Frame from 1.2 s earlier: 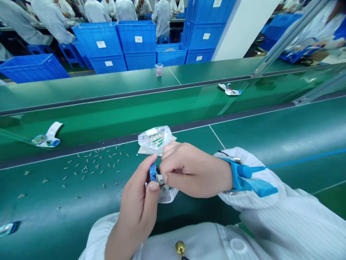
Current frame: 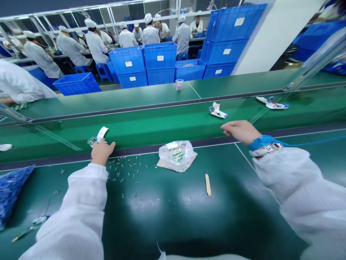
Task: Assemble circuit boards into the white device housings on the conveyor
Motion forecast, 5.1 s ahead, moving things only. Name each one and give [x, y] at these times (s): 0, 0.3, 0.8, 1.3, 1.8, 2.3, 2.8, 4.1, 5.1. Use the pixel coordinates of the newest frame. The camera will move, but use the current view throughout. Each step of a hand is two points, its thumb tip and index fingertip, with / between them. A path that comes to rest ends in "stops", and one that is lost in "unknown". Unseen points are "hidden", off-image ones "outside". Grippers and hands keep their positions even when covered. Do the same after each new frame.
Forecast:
white device housing with circuit board: [99, 137] [104, 134] [136, 135] [181, 178] [201, 177] [197, 194] [201, 219] [207, 219] [226, 227]
left hand: [115, 143]/[108, 141] [113, 141]/[108, 139] [127, 155]/[129, 152] [157, 199]/[136, 181] [181, 179]/[172, 160] [168, 178]/[163, 160] [181, 188]/[175, 168] [174, 179]/[173, 167] [180, 196]/[175, 172]
right hand: [223, 125]/[222, 131] [218, 137]/[217, 141] [189, 158]/[183, 140] [180, 181]/[185, 179] [206, 192]/[192, 212] [202, 167]/[186, 185] [182, 183]/[182, 190] [188, 201]/[182, 204] [199, 192]/[208, 211]

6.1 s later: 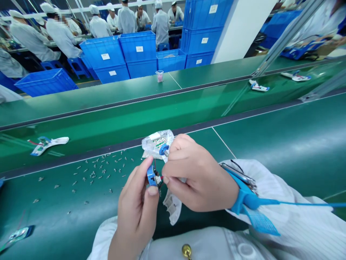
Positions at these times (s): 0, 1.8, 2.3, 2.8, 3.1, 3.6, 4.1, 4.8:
white device housing with circuit board: [168, 189] [246, 85] stops
white device housing with circuit board: [48, 144] [48, 144] [68, 131] [130, 125] [171, 150] [172, 148] [164, 169] [168, 170]
left hand: [153, 183]/[152, 156] [114, 146]/[109, 143] [102, 129]/[96, 128] [137, 166]/[142, 168] [165, 203]/[162, 186] [161, 162]/[164, 157] [150, 161]/[150, 151] [150, 169]/[149, 153]
right hand: [169, 172]/[176, 186] [210, 103]/[211, 108] [201, 130]/[200, 133] [168, 117]/[153, 132] [168, 127]/[153, 142] [162, 138]/[156, 132] [162, 153]/[160, 136] [166, 141]/[159, 136]

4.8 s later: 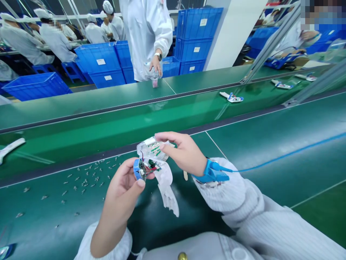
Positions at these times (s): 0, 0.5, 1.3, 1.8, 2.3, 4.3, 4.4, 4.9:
white device housing with circuit board: [161, 177] [159, 189] [160, 189] [165, 193] [166, 199] hidden hidden hidden
white device housing with circuit board: [9, 149] [9, 149] [9, 149] [9, 149] [9, 149] hidden hidden [148, 156]
left hand: [145, 176]/[144, 160] [140, 174]/[147, 162] [144, 179]/[142, 157] [149, 187]/[147, 161] [161, 190]/[159, 170] unknown
right hand: [160, 146]/[154, 142] [155, 179]/[146, 181] [153, 172]/[161, 189] [163, 177]/[176, 191] [166, 184]/[186, 187] [186, 142]/[185, 145] [173, 143]/[170, 142] [160, 193]/[158, 178]

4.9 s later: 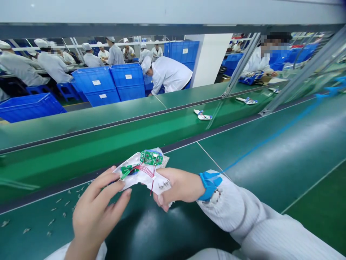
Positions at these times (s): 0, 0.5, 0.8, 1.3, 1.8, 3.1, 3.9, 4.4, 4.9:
white device housing with circuit board: [143, 170] [144, 214] [154, 238] [158, 228] [141, 189] [139, 178] [152, 194] [154, 207] [155, 207]
left hand: [123, 186]/[123, 189] [146, 186]/[148, 198] [152, 211]/[166, 219] [141, 212]/[150, 198] [149, 197]/[141, 188] [145, 183]/[140, 173] [143, 191]/[144, 176] [143, 203]/[145, 184] [146, 204]/[147, 186]
right hand: [156, 208]/[154, 193] [176, 232]/[171, 220] [198, 245]/[187, 224] [155, 184]/[156, 185] [142, 197]/[148, 204] [149, 174]/[145, 182] [152, 185]/[159, 197] [157, 193]/[162, 207] [158, 195]/[166, 209]

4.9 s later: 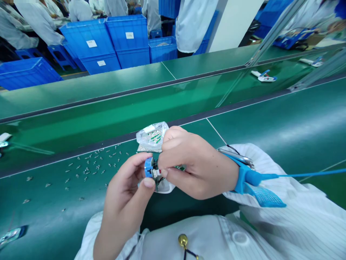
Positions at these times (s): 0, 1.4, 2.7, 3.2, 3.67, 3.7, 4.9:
white device housing with circuit board: [4, 141] [4, 141] [4, 141] [43, 134] [62, 124] [63, 123] hidden
left hand: [151, 174]/[152, 157] [150, 174]/[151, 154] [133, 168]/[127, 151] [72, 135]/[66, 133] [66, 130]/[59, 129] [65, 129]/[59, 128] [167, 190]/[165, 204]
right hand: [165, 167]/[172, 181] [165, 167]/[184, 178] [216, 89]/[218, 90] [210, 127]/[205, 134] [208, 129]/[202, 137] [205, 128]/[199, 135] [186, 177]/[178, 182]

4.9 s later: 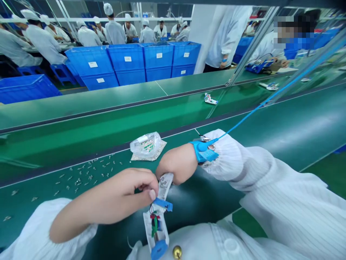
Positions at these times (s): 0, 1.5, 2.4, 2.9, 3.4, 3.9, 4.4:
white device housing with circuit board: [158, 213] [138, 170] [141, 175] [142, 178] [138, 153] [128, 153] [145, 179]
left hand: [156, 190]/[154, 204] [136, 169]/[136, 160] [132, 170]/[125, 160] [140, 180]/[132, 167] [145, 170]/[139, 161] [139, 171]/[132, 159] [134, 179]/[133, 160]
right hand: [175, 181]/[168, 186] [148, 156]/[146, 160] [146, 168]/[142, 177] [141, 171]/[147, 179] [150, 153]/[144, 157] [148, 153]/[147, 165] [150, 170]/[160, 182]

